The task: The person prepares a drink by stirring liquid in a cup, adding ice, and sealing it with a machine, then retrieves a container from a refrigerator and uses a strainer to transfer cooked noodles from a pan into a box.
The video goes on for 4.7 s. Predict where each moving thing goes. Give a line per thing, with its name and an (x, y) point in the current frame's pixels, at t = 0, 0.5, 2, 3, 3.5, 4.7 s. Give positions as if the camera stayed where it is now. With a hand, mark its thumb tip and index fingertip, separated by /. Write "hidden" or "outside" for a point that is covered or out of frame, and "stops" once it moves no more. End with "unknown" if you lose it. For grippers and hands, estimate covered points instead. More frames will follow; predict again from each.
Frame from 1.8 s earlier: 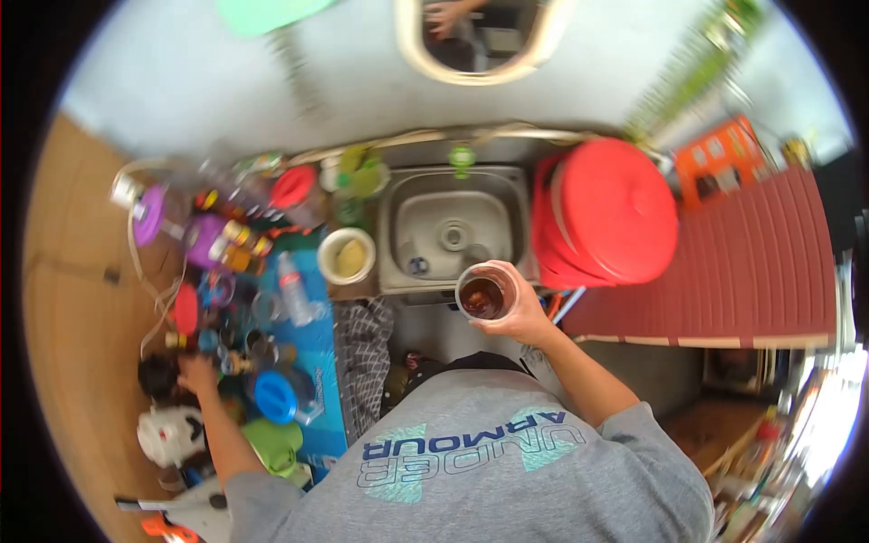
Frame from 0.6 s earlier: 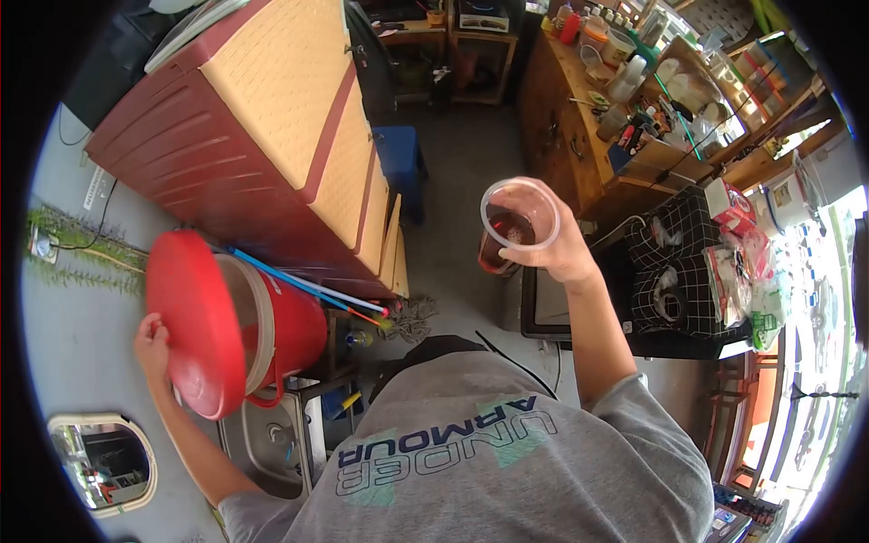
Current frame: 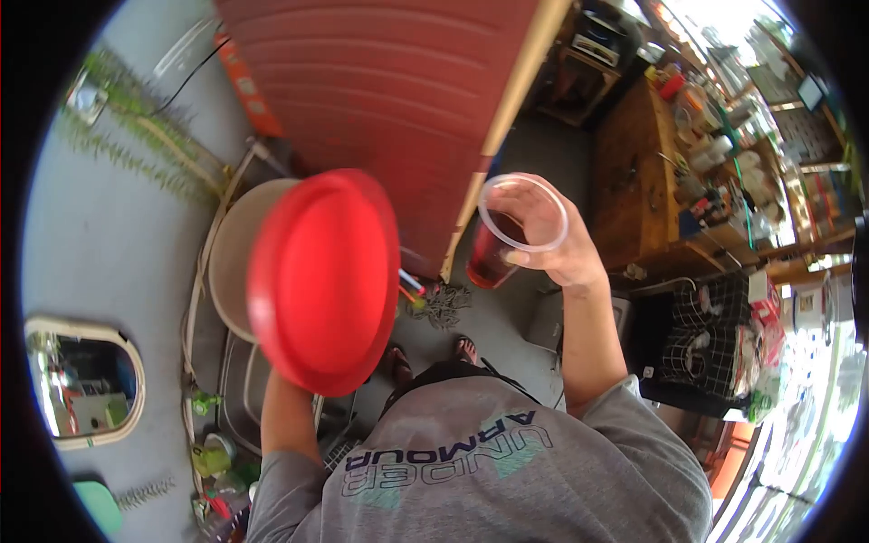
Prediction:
clear plastic cup of tea: (513, 228) (428, 284) (455, 310) (238, 230) (225, 242) (262, 187)
red ice bucket lid: (326, 281) (351, 292) stops
orange plastic ice scoop: hidden (271, 279) (330, 269) (185, 222) (186, 240) (328, 269)
left hand: (327, 274)/(331, 271) (326, 267)/(327, 266) (305, 279)/(307, 276) (153, 264)/(154, 255) (142, 274)/(145, 273) (301, 282)/(304, 281)
right hand: (510, 262)/(508, 182) (426, 315)/(443, 236) (436, 339)/(476, 278) (230, 261)/(238, 203) (213, 272)/(219, 225) (241, 224)/(267, 161)

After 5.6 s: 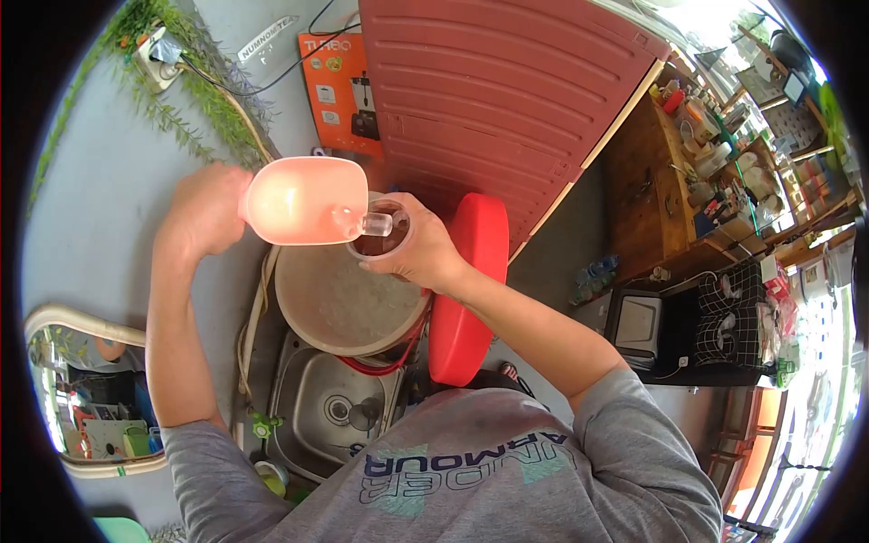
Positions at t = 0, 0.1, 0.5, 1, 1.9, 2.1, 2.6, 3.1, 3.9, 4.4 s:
clear plastic cup of tea: (380, 231) (377, 230) (398, 224) (634, 237) (651, 249) (667, 226) (714, 179) (704, 134) (687, 111) (685, 102)
red ice bucket lid: (470, 288) (470, 288) (470, 288) (456, 285) (373, 263) (387, 249) (454, 236) hidden hidden hidden
orange plastic ice scoop: (306, 201) (294, 204) (345, 280) hidden hidden hidden hidden hidden hidden hidden
left hand: (229, 210)/(239, 208) (223, 222)/(233, 217) (315, 301)/(310, 285) (430, 268)/(430, 263) (343, 253)/(344, 245) (361, 248)/(354, 240) (556, 240)/(547, 234) (621, 139)/(617, 140) (609, 75)/(601, 77) (609, 106)/(604, 108)
right hand: (367, 265)/(379, 206) (365, 265)/(376, 206) (374, 259)/(395, 195) (604, 259)/(639, 198) (646, 255)/(663, 226) (660, 233)/(670, 209) (707, 182)/(711, 169) (697, 133)/(706, 131) (682, 107)/(694, 116) (679, 100)/(689, 102)

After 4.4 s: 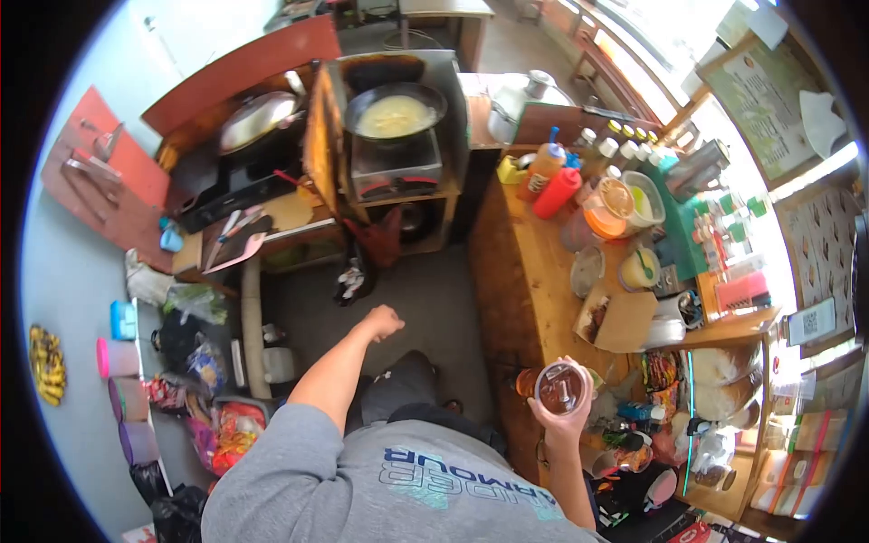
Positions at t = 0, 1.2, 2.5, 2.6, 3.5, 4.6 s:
clear plastic cup of tea: (554, 388) (286, 163) (495, 212) (502, 208) (496, 188) (438, 168)
long metal tongs: (80, 193) (85, 171) (377, 93) (371, 90) (381, 87) (348, 77)
left hand: (402, 325)/(397, 326) (70, 166)/(69, 171) (352, 99)/(346, 99) (348, 97)/(341, 101) (360, 92)/(356, 89) (317, 95)/(313, 77)
right hand: (530, 401)/(572, 365) (272, 178)/(303, 139) (468, 218)/(507, 197) (475, 215)/(512, 195) (470, 196)/(504, 172) (413, 181)/(446, 150)

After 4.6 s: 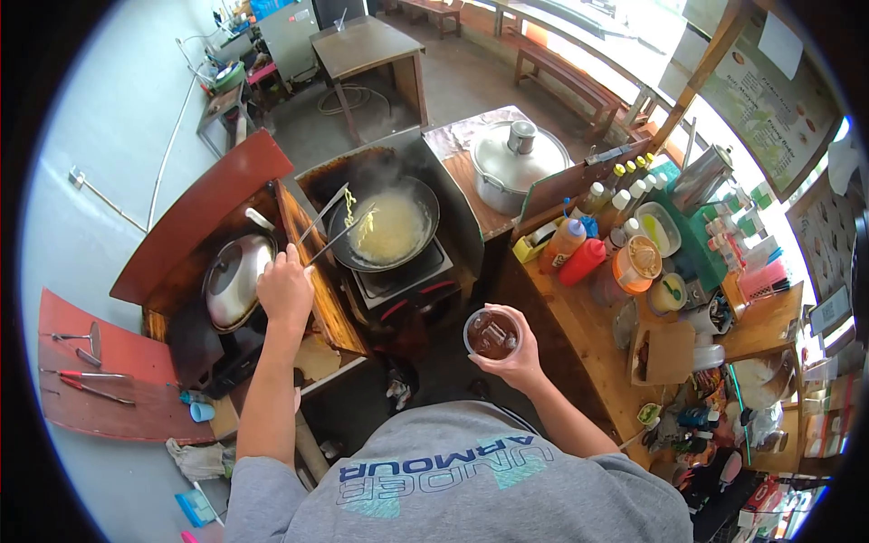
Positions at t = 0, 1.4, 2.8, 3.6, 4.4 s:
clear plastic cup of tea: (492, 335) (417, 338) (390, 384) (653, 461) (646, 536)
long metal tongs: (330, 231) (141, 324) hidden hidden hidden
left hand: (306, 271)/(289, 248) (131, 363)/(115, 342) (121, 370)/(115, 349) (544, 436)/(549, 432) (495, 369)/(481, 365)
right hand: (473, 359)/(492, 309) (395, 363)/(410, 314) (363, 401)/(393, 365) (647, 461)/(675, 459) (644, 532)/(667, 530)

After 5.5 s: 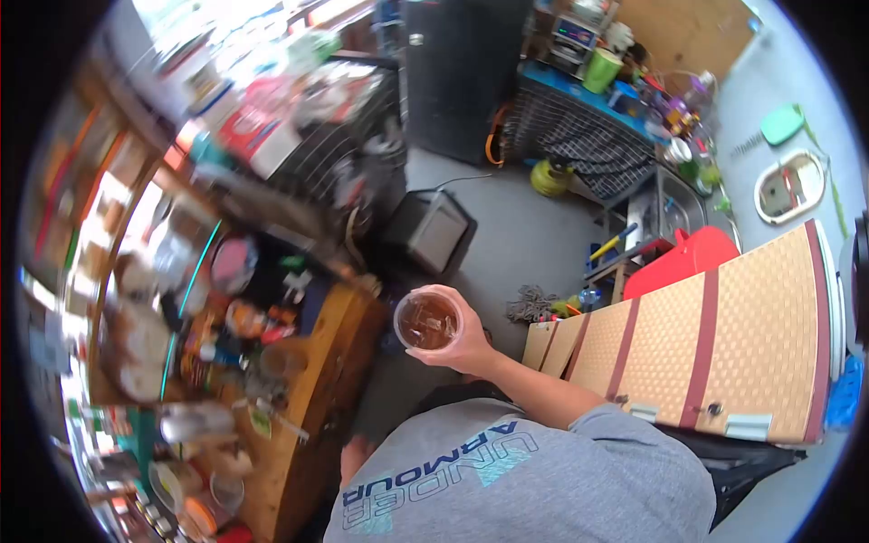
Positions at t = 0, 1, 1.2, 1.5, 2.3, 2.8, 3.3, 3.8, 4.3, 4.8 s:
clear plastic cup of tea: (428, 322) (603, 72) (594, 47) (583, 35) (569, 53) (569, 47) hidden hidden hidden hidden
cup sealer lever with black grip: hidden hidden hidden (615, 2) (615, 2) (615, 2) (615, 2) (619, 4) (622, 32) (617, 32)
left hand: (370, 445)/(363, 445) (615, 66)/(614, 53) (605, 45)/(602, 33) (592, 34)/(589, 22) (577, 54)/(571, 44) outside outside (595, 1)/outside (595, 2)/outside outside
right hand: (412, 353)/(421, 294) (598, 70)/(607, 62) (587, 79)/(589, 78) (567, 57)/(564, 59) (568, 66)/(570, 67) (570, 59)/(570, 58) (587, 32)/(577, 34) outside (617, 14)/(617, 21) (615, 13)/(617, 19)

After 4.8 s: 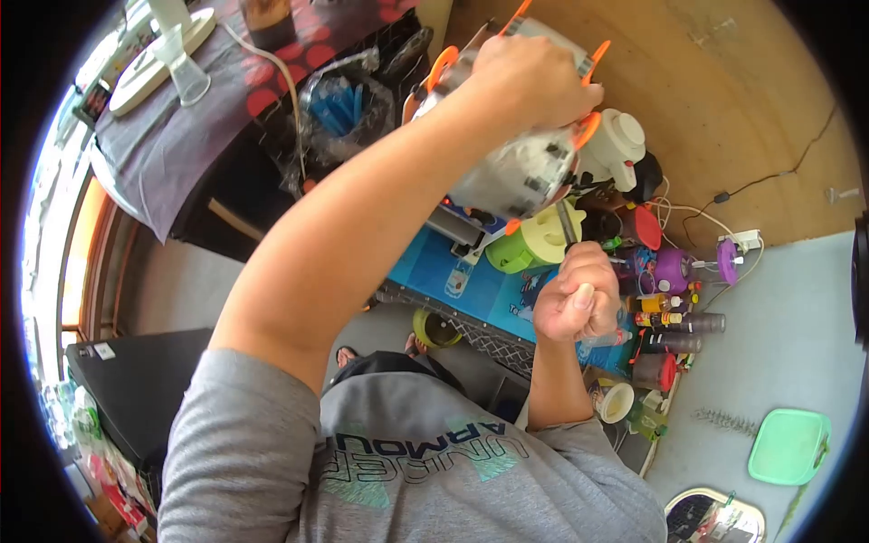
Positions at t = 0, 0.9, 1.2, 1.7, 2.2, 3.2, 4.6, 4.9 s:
clear plastic cup of tea: hidden hidden hidden hidden (437, 244) (512, 295) hidden hidden
cup sealer sliding metal tray: (455, 227) (455, 227) (445, 220) (442, 232) (420, 252) stops
cup sealer lever with black grip: (576, 255) (612, 120) (612, 120) (612, 120) (612, 120) (612, 120) hidden hidden
small black refrigerator door: (139, 394) (139, 394) (139, 394) (139, 394) (139, 394) (139, 394) (136, 442) (139, 441)
left hand: (602, 96)/(551, 88) (590, 86)/(539, 97) (590, 91)/(543, 93) (572, 127)/(547, 113) (444, 259)/(440, 228) (454, 380)/(461, 359) outside outside
right hand: (581, 283)/(576, 299) (449, 283)/(449, 278) (423, 236)/(428, 227) (426, 259)/(436, 246) (402, 312)/(410, 295) (497, 295)/(516, 289) (133, 462)/(118, 444) (131, 448)/(116, 432)

